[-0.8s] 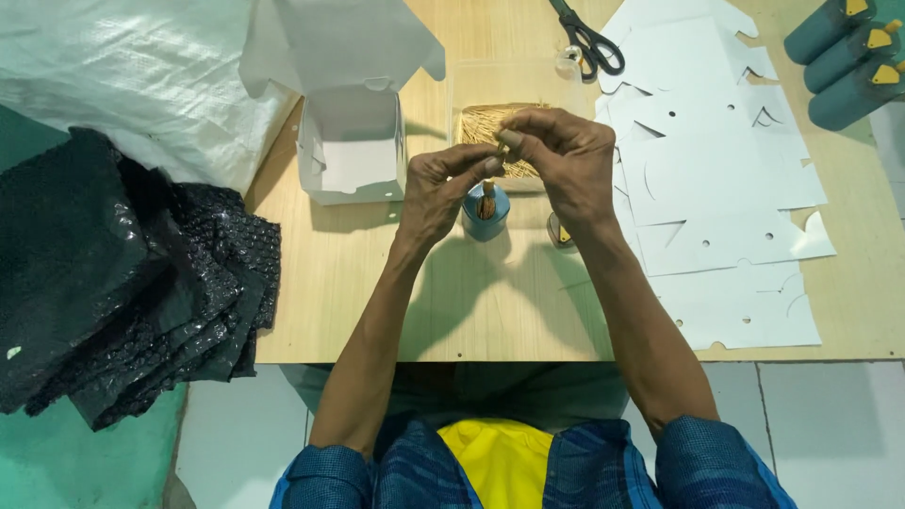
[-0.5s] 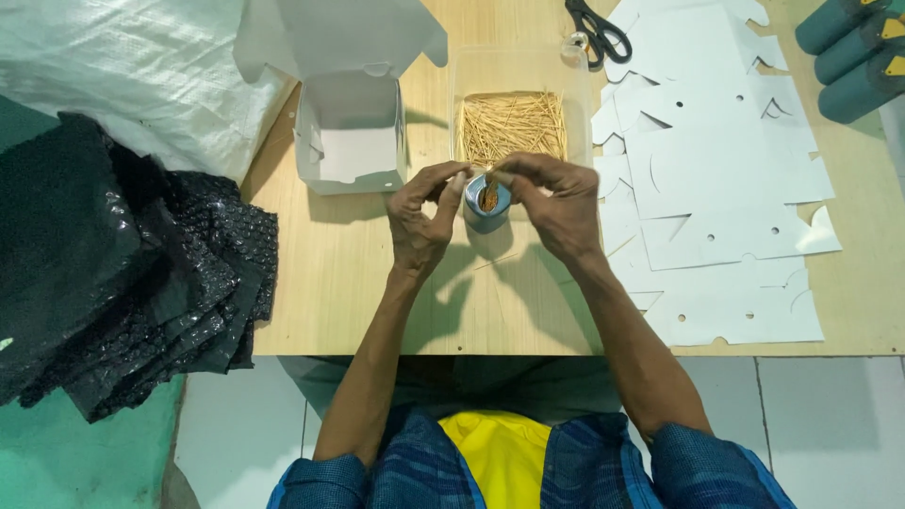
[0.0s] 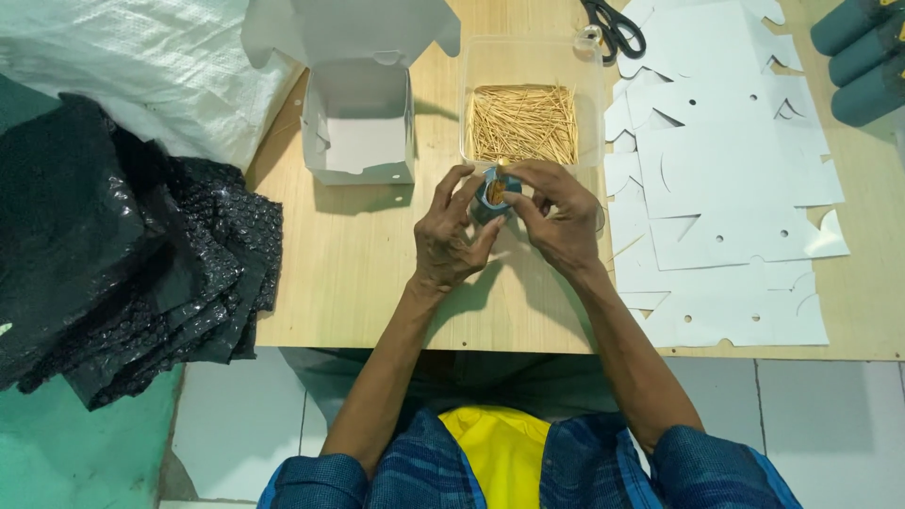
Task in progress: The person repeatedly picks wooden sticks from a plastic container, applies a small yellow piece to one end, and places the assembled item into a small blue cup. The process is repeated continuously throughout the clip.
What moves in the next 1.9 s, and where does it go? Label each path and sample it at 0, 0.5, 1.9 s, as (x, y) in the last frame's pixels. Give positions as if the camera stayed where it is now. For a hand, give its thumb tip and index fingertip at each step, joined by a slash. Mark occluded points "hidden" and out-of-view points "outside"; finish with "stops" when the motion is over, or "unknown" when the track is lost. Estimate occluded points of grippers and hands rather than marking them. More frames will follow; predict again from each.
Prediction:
right hand: (505, 190)/(508, 169) (484, 210)/(481, 192) (504, 187)/(508, 177)

